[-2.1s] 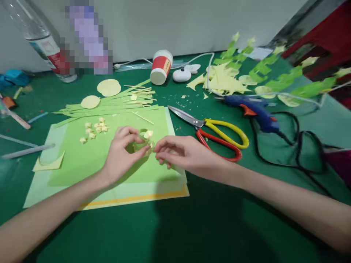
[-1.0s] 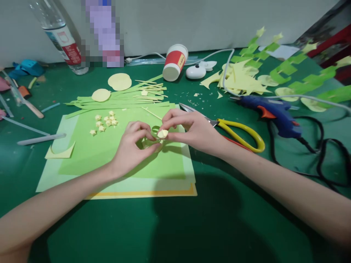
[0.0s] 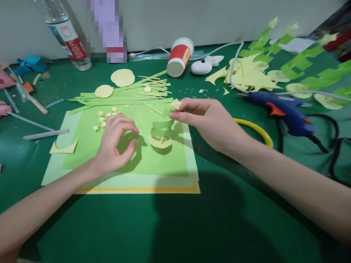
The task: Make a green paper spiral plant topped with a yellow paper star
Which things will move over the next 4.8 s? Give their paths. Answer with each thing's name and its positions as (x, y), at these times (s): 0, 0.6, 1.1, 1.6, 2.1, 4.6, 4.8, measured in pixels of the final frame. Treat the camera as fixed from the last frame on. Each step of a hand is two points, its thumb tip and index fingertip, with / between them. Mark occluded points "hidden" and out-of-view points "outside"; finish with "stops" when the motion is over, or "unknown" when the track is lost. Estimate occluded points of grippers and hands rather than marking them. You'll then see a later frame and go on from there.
green paper spiral plant with yellow star and base: (163, 128) (179, 138) (183, 139) (184, 137) hidden (163, 121) hidden
left hand: (137, 139)/(139, 136) (189, 159)/(152, 153) (176, 161)/(162, 161) (173, 157)/(157, 155) (152, 132)/(154, 127) (163, 124)/(156, 127) unknown
right hand: (167, 119)/(172, 120) (182, 122)/(191, 128) (193, 128)/(205, 137) (195, 125)/(210, 136) unknown

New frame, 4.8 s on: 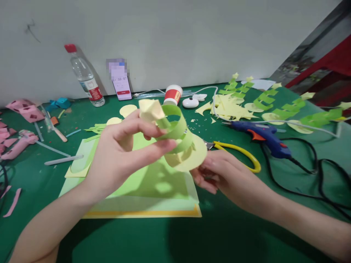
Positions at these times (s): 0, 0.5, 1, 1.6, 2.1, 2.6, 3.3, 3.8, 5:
green paper spiral plant with yellow star and base: (175, 133) (192, 142) (193, 143) (188, 135) (186, 136) (191, 142) (193, 142) (180, 133) (216, 154)
left hand: (171, 145)/(162, 146) (188, 158)/(176, 158) (190, 159)/(178, 159) (187, 145)/(174, 149) (180, 132)/(170, 135) (190, 144)/(179, 149) (191, 153)/(175, 160) (184, 143)/(170, 148) (207, 185)/(187, 184)
right hand: (189, 154)/(197, 183) (201, 162)/(215, 210) (206, 168)/(223, 216) (237, 174)/(227, 220) (196, 171)/(232, 144) (205, 159)/(212, 158) (201, 167)/(212, 166) (198, 185)/(204, 155) (228, 140)/(252, 155)

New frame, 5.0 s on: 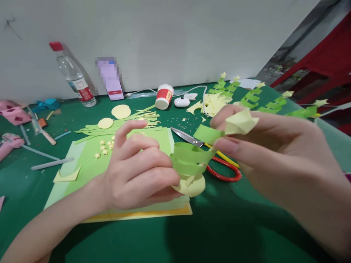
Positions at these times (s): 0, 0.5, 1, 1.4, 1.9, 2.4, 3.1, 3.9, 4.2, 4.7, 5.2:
green paper spiral plant with yellow star and base: (197, 155) (197, 156) (208, 141) (205, 125) (165, 143) (158, 152) (161, 154) (160, 155) (162, 154) (161, 147) (172, 131)
left hand: (190, 186)/(171, 185) (182, 174)/(167, 182) unknown
right hand: (208, 141)/(229, 155) (206, 147)/(235, 162) (219, 133)/(242, 149) (224, 125)/(240, 138) (170, 137)/(171, 140) (162, 154)/(160, 146) (171, 158)/(165, 145) (168, 155)/(170, 145) (166, 154)/(166, 149) (167, 142)/(170, 141) (179, 122)/(185, 124)

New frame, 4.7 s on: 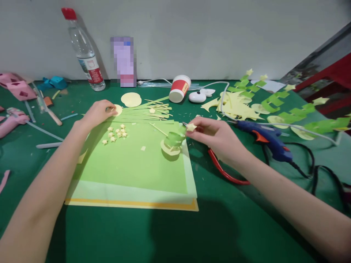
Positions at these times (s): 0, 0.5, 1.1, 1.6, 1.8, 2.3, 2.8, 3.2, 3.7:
green paper spiral plant with yellow star and base: (175, 140) (190, 124) (199, 120) (187, 132) (185, 147) (185, 159) (185, 172) (187, 171) (173, 157)
yellow paper circle: (115, 110) (113, 109) (161, 169) (167, 178) stops
yellow paper circle: hidden (115, 112) (127, 113) stops
left hand: (117, 112)/(116, 109) (109, 110)/(114, 105) (163, 170)/(161, 172) (170, 129)/(182, 121) (174, 138)/(196, 145) (175, 144)/(195, 149) (188, 154)/(194, 156) (181, 149)/(192, 154) (177, 164)/(177, 159)
right hand: (183, 134)/(186, 134) (201, 115)/(206, 118) (208, 106)/(218, 113) (195, 118)/(202, 125) (188, 129)/(192, 134) (187, 136)/(189, 144) (186, 143)/(194, 152) (215, 135)/(213, 132) (266, 137)/(271, 135)

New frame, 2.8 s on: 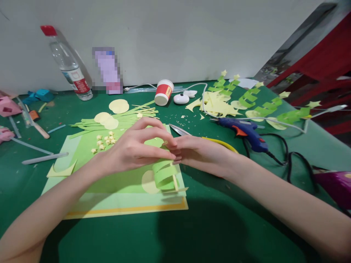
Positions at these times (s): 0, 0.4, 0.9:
green paper spiral plant with yellow star and base: (166, 175) (168, 173) (159, 161)
left hand: (168, 157)/(173, 159) (162, 153)/(170, 157) (163, 167)/(163, 162)
right hand: (165, 147)/(173, 155) (197, 135)/(195, 133) (245, 132)/(250, 130)

